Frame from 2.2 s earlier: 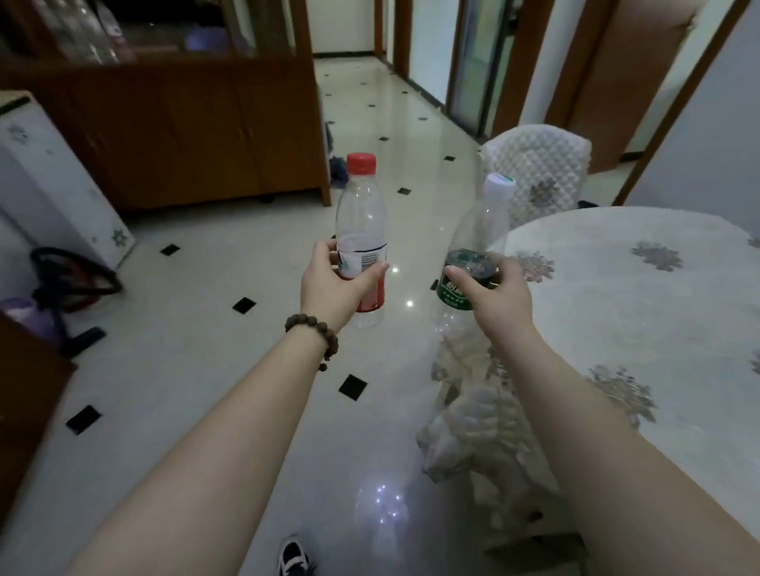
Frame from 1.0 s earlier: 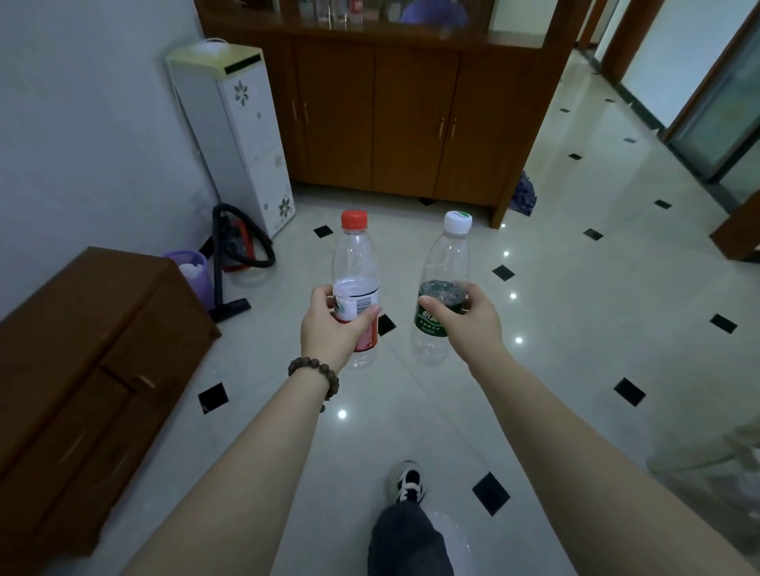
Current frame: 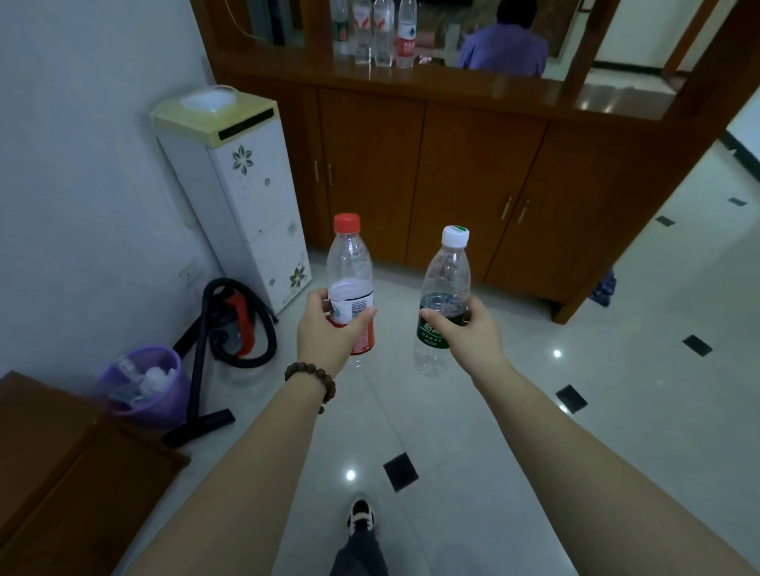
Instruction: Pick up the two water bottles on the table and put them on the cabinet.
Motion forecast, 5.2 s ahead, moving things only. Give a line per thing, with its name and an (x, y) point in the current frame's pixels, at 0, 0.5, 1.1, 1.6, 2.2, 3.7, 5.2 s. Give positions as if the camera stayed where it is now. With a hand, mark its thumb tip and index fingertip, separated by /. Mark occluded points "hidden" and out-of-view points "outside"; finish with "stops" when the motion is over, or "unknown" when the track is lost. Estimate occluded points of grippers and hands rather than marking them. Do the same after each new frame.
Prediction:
red-capped water bottle: (350, 289) (361, 159) (374, 87) (350, 41) (332, 18) (330, 21) hidden
green-label water bottle: (444, 300) (434, 163) (434, 87) (404, 40) (364, 22) (354, 24) hidden
left hand: (372, 306)/(341, 292) (376, 167)/(353, 162) (387, 91)/(366, 90) (363, 48)/(343, 46) (342, 27)/(325, 20) (339, 32)/(319, 27) (269, 242)/(244, 266)
right hand: (423, 308)/(443, 294) (419, 165)/(434, 163) (426, 89)/(434, 88) (396, 42)/(403, 42) (355, 23)/(364, 23) (357, 30)/(365, 27) (255, 219)/(229, 222)

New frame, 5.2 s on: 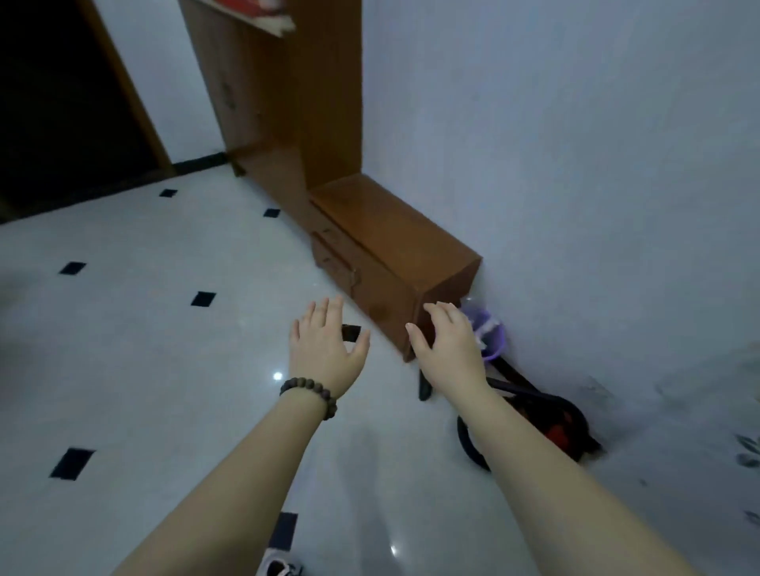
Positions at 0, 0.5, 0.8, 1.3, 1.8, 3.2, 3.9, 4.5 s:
left hand: (365, 325)/(337, 291) (60, 314)/(14, 299) outside outside outside outside outside outside
right hand: (411, 323)/(427, 306) (126, 290)/(144, 274) (53, 268)/(66, 256) (15, 179)/(19, 175) outside outside outside outside

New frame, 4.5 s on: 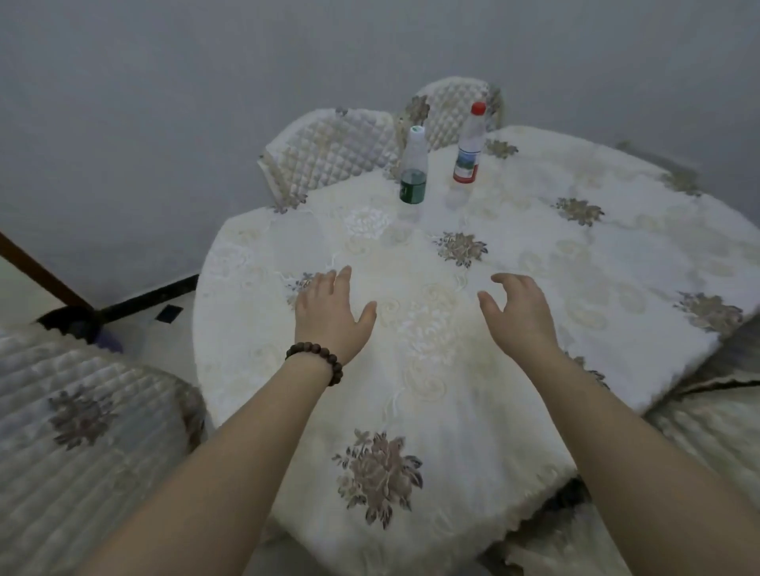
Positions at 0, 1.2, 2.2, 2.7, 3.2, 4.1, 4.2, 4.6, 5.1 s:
green-label water bottle: (414, 167) (411, 164) (408, 151) (404, 128) (402, 182) (501, 333) (539, 388) outside hidden
red-capped bottle with landscape label: (470, 145) (470, 145) (467, 147) (478, 140) (514, 176) (676, 431) outside hidden hidden
left hand: (370, 297)/(344, 263) (421, 182)/(398, 155) (419, 170)/(405, 148) (417, 150)/(397, 127) (421, 207)/(392, 177) (516, 384)/(495, 306) (550, 450)/(533, 353) unknown
right hand: (483, 289)/(494, 275) (456, 202)/(465, 196) (455, 151)/(480, 140) (462, 144)/(492, 130) (494, 180)/(538, 161) (623, 428)/(740, 431) (695, 542)/outside unknown

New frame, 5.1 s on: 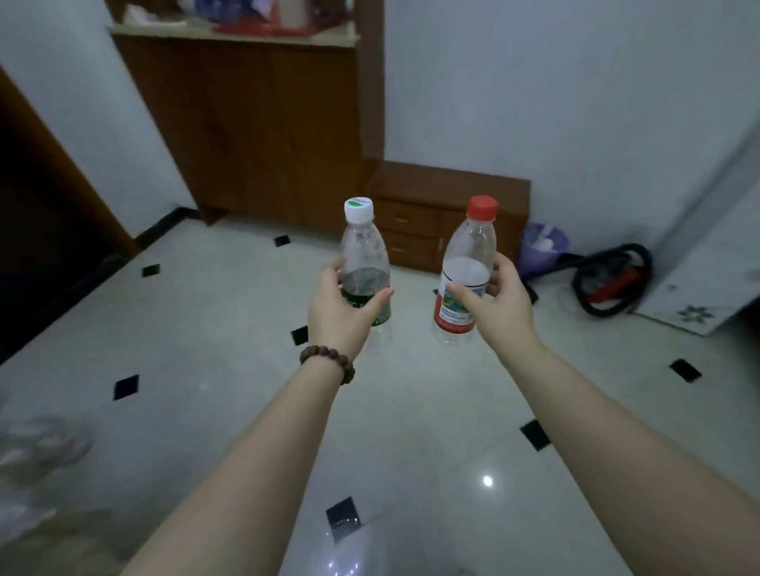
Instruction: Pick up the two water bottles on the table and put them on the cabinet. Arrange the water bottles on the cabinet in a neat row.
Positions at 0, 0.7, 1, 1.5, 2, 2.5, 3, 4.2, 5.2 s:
green-label water bottle: (366, 273) (747, 264) outside outside outside outside outside outside outside
red-capped bottle with landscape label: (465, 270) outside outside outside outside outside outside outside outside
left hand: (392, 288)/(349, 259) outside/(746, 248) outside outside outside outside outside outside outside
right hand: (450, 281)/(480, 250) outside outside outside outside outside outside outside outside

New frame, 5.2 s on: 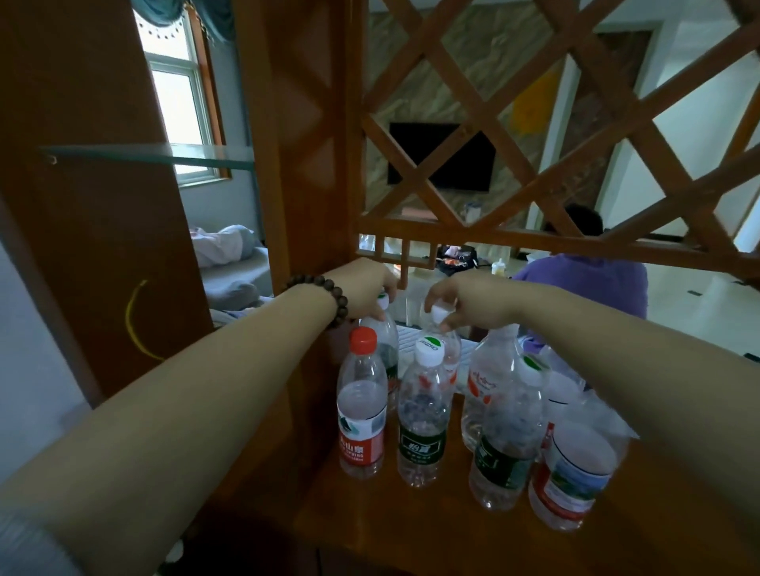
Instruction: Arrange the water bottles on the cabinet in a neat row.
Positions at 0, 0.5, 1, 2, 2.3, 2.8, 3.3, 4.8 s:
red-capped water bottle: (362, 406) (362, 406) (362, 406) (342, 400) (340, 403) (340, 409) stops
green-label water bottle: (424, 413) (424, 413) (424, 413) (408, 410) (386, 407) stops
green-label water bottle: (511, 436) (511, 436) (511, 436) (511, 436) (511, 436) (511, 436) (506, 434) (438, 424)
red-capped bottle with landscape label: (578, 463) (578, 463) (578, 463) (578, 463) (578, 463) (578, 463) (585, 458) (503, 445)
green-label water bottle: (382, 338) (374, 330) (364, 339) (364, 339) (364, 339) (364, 339) (364, 339) hidden
white-capped bottle with red-white label: (442, 344) (407, 347) (414, 355) stops
left hand: (388, 313)/(392, 295) (374, 314)/(380, 287) (375, 308)/(393, 272) (346, 347)/(360, 331) (346, 347)/(365, 325) (390, 341)/(397, 295) (558, 397)/(555, 360) (485, 384)/(488, 343)
right hand: (437, 327)/(423, 304) (410, 322)/(399, 298) (412, 320)/(400, 287) (414, 365)/(402, 327) (379, 360)/(370, 319) (441, 333)/(429, 291) (605, 388)/(580, 341) (514, 408)/(499, 345)

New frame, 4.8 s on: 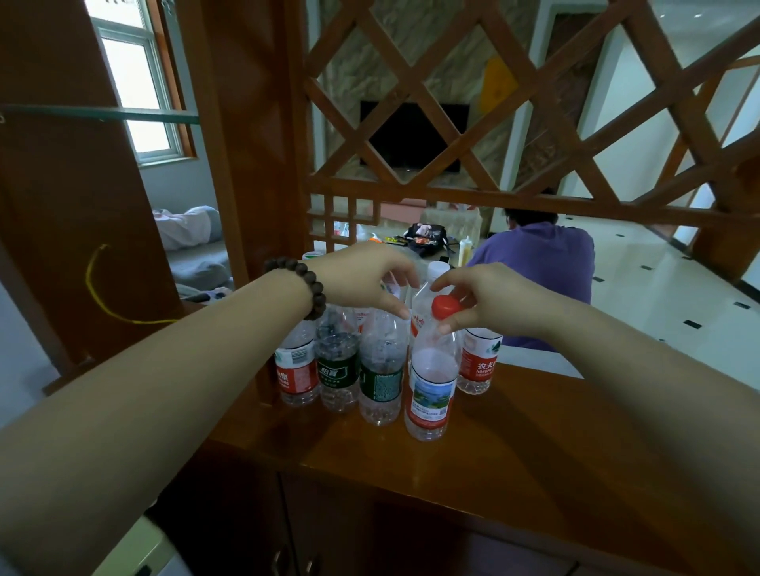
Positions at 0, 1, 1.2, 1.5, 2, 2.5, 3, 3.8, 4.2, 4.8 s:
red-capped water bottle: (297, 360) (297, 360) (297, 360) (297, 360) (297, 360) (297, 360) (297, 360) (297, 360) (297, 360) (296, 343)
white-capped bottle with red-white label: (427, 303) (417, 300) (402, 297) (400, 298) (401, 298) (401, 296) (401, 296) (401, 296) (401, 296) hidden
red-capped water bottle: (480, 350) (480, 321) (469, 314) (440, 296) (436, 294) (442, 290) (435, 269) stops
left hand: (412, 313)/(418, 283) (421, 275)/(430, 261) (407, 274)/(414, 258) (404, 273)/(411, 256) (405, 278)/(415, 259) (407, 266)/(413, 242) (401, 282)/(407, 259) (384, 307)/(387, 278) (357, 296)/(369, 258) (286, 272)/(302, 274)
right hand: (434, 330)/(428, 283) (476, 281)/(468, 265) (462, 278)/(457, 259) (431, 281)/(431, 261) (427, 285)/(427, 267) (436, 292)/(432, 269) (435, 276)/(434, 239) (420, 324)/(413, 289) (420, 318)/(413, 277) (325, 298)/(320, 269)

